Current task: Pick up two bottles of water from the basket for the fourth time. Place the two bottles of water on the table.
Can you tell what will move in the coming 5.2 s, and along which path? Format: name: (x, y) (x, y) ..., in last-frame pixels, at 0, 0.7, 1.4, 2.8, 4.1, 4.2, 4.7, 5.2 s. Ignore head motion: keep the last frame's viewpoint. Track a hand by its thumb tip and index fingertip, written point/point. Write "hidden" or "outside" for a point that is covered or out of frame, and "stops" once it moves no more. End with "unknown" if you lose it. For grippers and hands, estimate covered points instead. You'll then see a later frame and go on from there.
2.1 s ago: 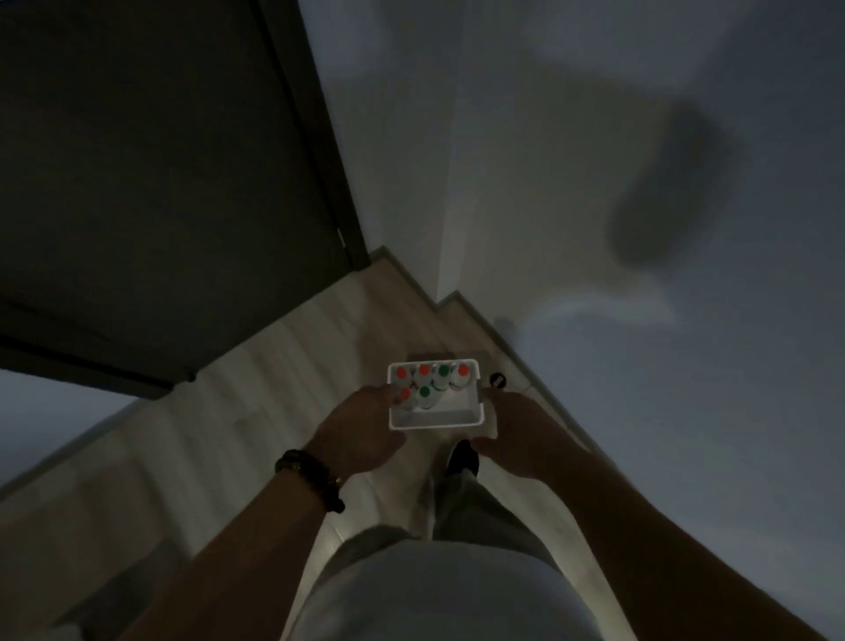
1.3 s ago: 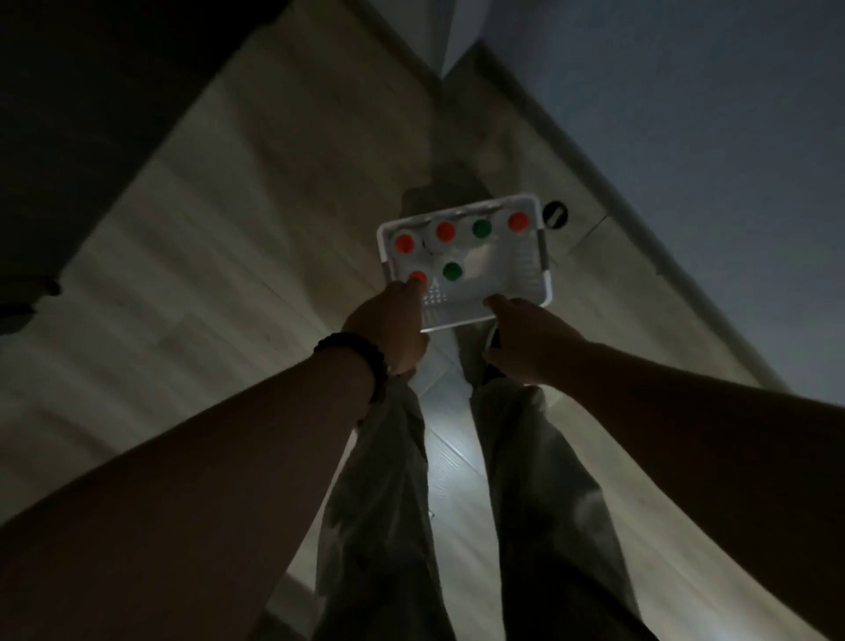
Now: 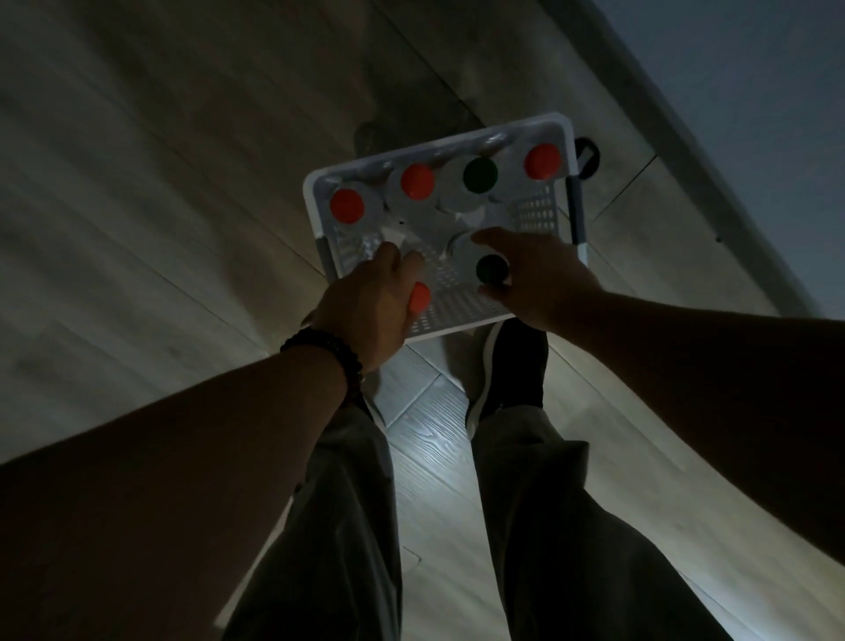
red-capped water bottle: (413, 288) (435, 269) hidden hidden hidden hidden hidden hidden
left hand: (414, 305)/(413, 267) (442, 297)/(432, 260) unknown

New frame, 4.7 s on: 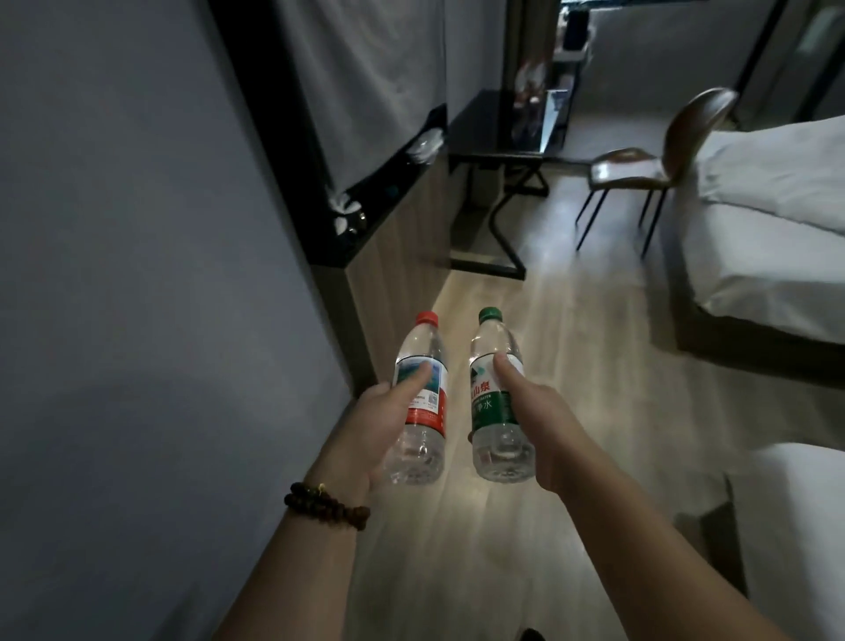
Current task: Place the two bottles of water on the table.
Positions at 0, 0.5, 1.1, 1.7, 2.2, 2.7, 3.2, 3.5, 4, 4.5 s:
red-capped water bottle: (420, 400) (568, 270) (625, 158) (678, 106) (644, 81) (624, 73) (588, 57) (557, 57) (528, 58) (521, 55)
green-capped water bottle: (498, 395) (645, 248) (684, 152) (733, 88) (685, 64) (656, 58) (617, 42) (584, 36) (550, 32) (539, 31)
left hand: (436, 368)/(434, 393) (578, 243)/(575, 272) (636, 141)/(634, 161) (686, 91)/(681, 111) (650, 68)/(646, 86) (628, 65)/(626, 77) (589, 50)/(589, 61) (557, 49)/(558, 60) (526, 51)/(527, 61) (525, 52)/(515, 60)
right hand: (493, 353)/(487, 389) (641, 232)/(626, 260) (686, 145)/(671, 171) (732, 87)/(719, 106) (682, 63)/(674, 83) (653, 60)/(646, 77) (610, 48)/(606, 63) (577, 44)/(574, 57) (540, 43)/(538, 54) (531, 50)/(523, 56)

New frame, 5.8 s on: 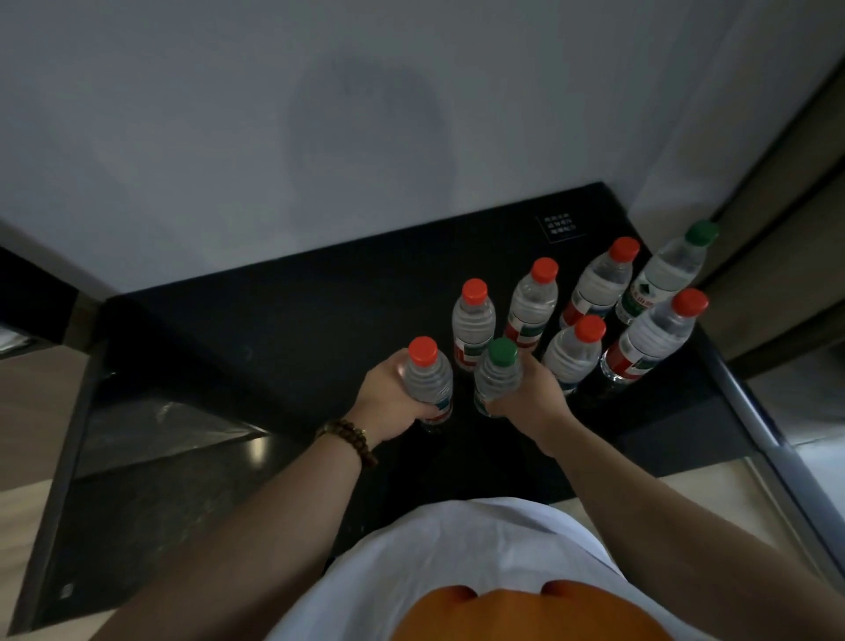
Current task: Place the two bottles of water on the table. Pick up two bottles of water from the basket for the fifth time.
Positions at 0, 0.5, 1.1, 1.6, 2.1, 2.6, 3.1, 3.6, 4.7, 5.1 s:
left hand: (442, 413)/(432, 362) (443, 423)/(430, 374) (404, 414)/(401, 337) (283, 399)/(258, 332) outside outside outside outside outside outside
right hand: (487, 407)/(499, 361) (492, 411)/(503, 359) (474, 376)/(499, 291) (335, 337)/(338, 286) (1, 570)/(7, 515) outside outside outside outside outside

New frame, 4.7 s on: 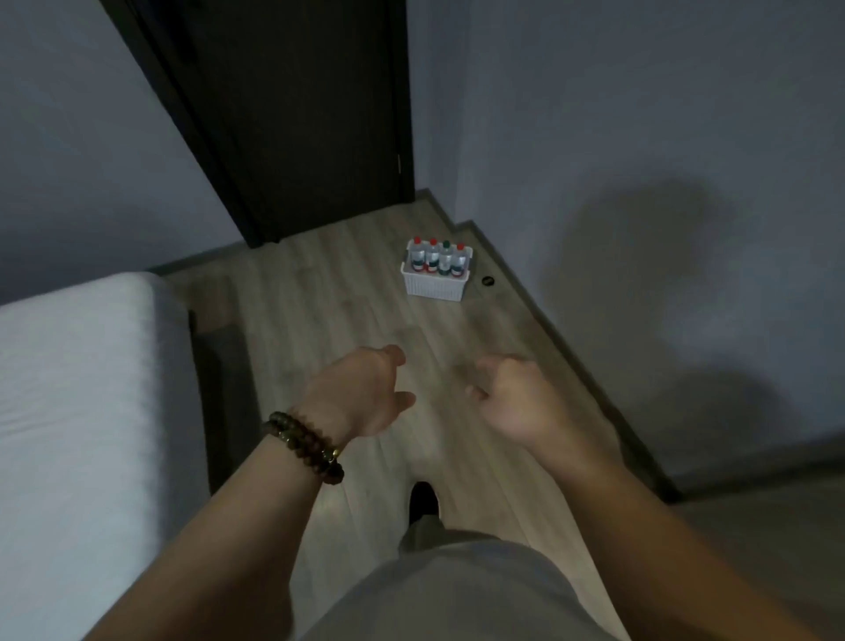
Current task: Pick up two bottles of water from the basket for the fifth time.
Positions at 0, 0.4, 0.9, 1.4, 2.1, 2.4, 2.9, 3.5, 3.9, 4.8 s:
green-capped water bottle: (445, 259) (445, 259) (445, 259) (445, 259) (445, 259) (445, 259) (445, 259) (445, 259) (436, 268) (425, 281)
red-capped water bottle: (458, 260) (458, 260) (458, 260) (458, 260) (458, 260) (458, 260) (458, 260) (458, 260) (453, 264) (448, 277)
left hand: (413, 391)/(402, 352) (352, 257)/(346, 240) (356, 169)/(357, 163) (404, 140)/(408, 137) (429, 136)/(432, 139) (423, 149)/(424, 153) (440, 216)/(438, 218) (447, 247)/(450, 243) (435, 255)/(437, 252) (427, 270)/(429, 266)
right hand: (473, 388)/(480, 375) (404, 250)/(413, 245) (398, 167)/(407, 162) (445, 136)/(450, 140) (463, 128)/(469, 131) (455, 142)/(457, 145) (460, 215)/(464, 213) (455, 251)/(460, 247) (452, 253)/(454, 251) (442, 270)/(444, 266)

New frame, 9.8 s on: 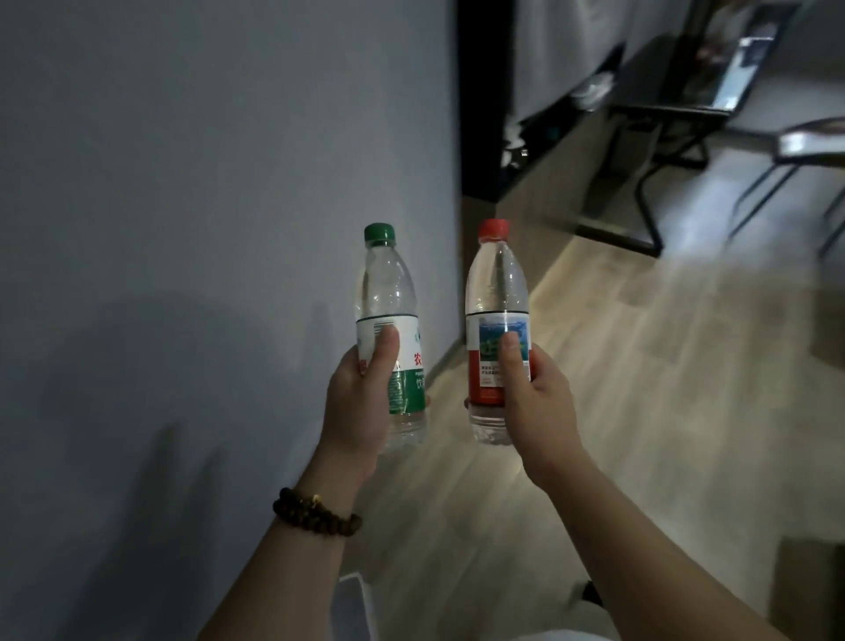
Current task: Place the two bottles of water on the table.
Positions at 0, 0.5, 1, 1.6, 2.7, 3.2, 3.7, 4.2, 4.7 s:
green-capped water bottle: (392, 337) (764, 222) (801, 142) (827, 90) outside outside outside outside outside
red-capped water bottle: (498, 336) outside outside outside outside outside outside outside outside
left hand: (390, 331)/(406, 347) (783, 204)/(758, 238) (821, 124)/(798, 157) (841, 74)/(830, 99) outside outside outside outside outside
right hand: (507, 331)/(487, 354) outside outside outside outside outside outside outside outside

